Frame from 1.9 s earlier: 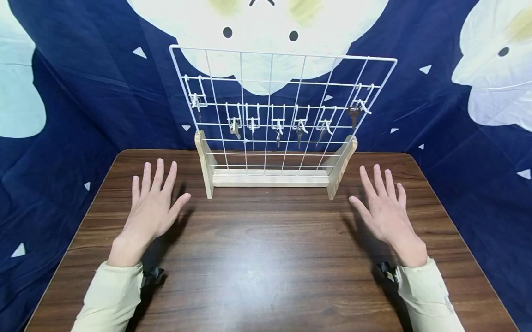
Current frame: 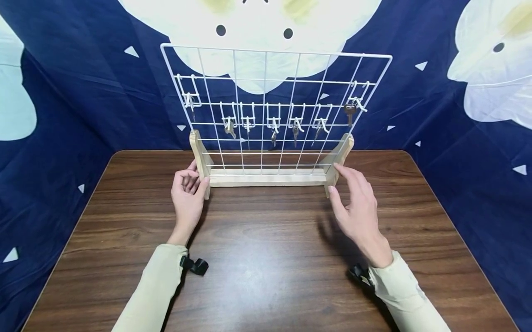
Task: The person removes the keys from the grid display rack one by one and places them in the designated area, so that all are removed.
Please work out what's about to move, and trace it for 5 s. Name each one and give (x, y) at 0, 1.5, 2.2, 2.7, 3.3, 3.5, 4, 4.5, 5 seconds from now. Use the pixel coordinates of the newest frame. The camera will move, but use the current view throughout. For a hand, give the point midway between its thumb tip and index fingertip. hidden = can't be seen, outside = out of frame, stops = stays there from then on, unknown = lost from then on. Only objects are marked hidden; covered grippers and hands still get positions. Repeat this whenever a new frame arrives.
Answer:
right hand: (327, 176) (254, 180) (224, 160) (208, 151) (195, 135) (191, 133) (179, 125) (179, 120) (177, 115)

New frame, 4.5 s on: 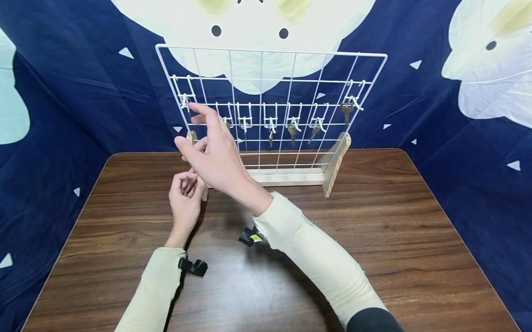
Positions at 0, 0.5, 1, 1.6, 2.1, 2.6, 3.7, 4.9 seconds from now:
silver key with small ring: (188, 111) (188, 111) (190, 114) (187, 116) (183, 118) (176, 126) (178, 132) (196, 184)
right hand: (175, 121) (174, 116) (174, 114) (173, 115) (172, 111) (172, 113) (171, 121) (190, 175)

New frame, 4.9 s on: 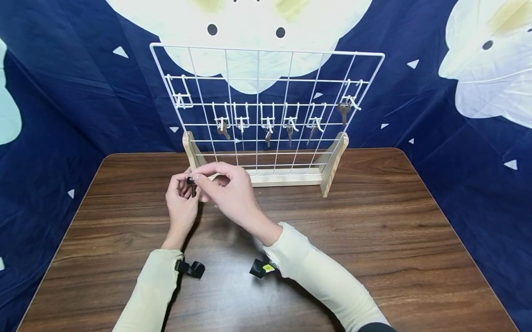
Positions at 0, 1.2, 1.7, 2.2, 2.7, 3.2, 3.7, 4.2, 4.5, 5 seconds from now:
silver key with small ring: (192, 185) (211, 211) (214, 219) (212, 222) stops
right hand: (186, 176) (203, 201) (205, 209) (205, 213) (206, 215) (205, 215) (206, 215) (208, 216) (208, 213) (212, 203)

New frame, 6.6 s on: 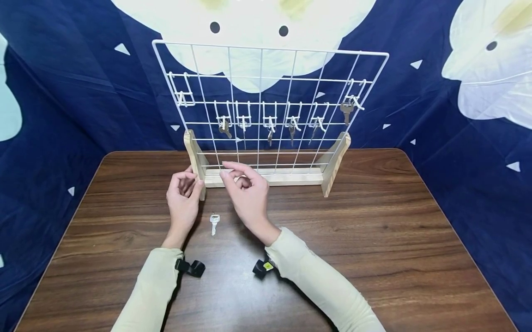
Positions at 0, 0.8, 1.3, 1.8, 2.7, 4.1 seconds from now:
silver key with small ring: (225, 128) (225, 128) (224, 129) (220, 133) (219, 135) (216, 138)
right hand: (214, 168) (217, 145) (214, 141) (211, 139) (207, 138) (208, 136)

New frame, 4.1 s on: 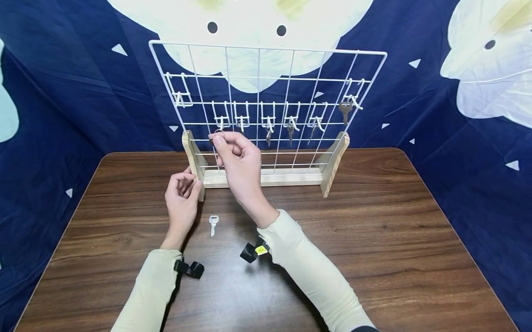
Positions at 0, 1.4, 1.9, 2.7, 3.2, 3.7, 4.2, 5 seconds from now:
silver key with small ring: (214, 138) (224, 182) (227, 191) (227, 202) (227, 204) (227, 209) (229, 216) (227, 221)
right hand: (206, 137) (214, 170) (218, 179) (220, 192) (220, 195) (220, 201) (222, 208) (220, 214)

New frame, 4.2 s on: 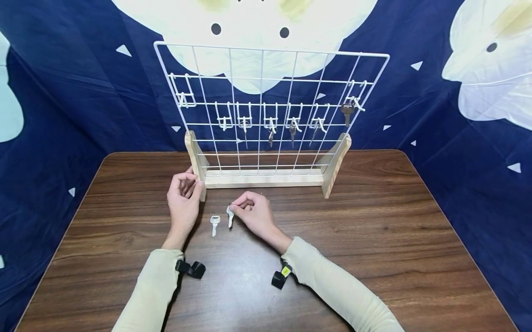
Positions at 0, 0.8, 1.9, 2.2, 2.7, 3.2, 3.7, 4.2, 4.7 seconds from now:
right hand: (223, 208) (221, 214) (222, 217) (222, 217) (222, 216) (225, 206) (225, 206) (226, 200) (225, 196)

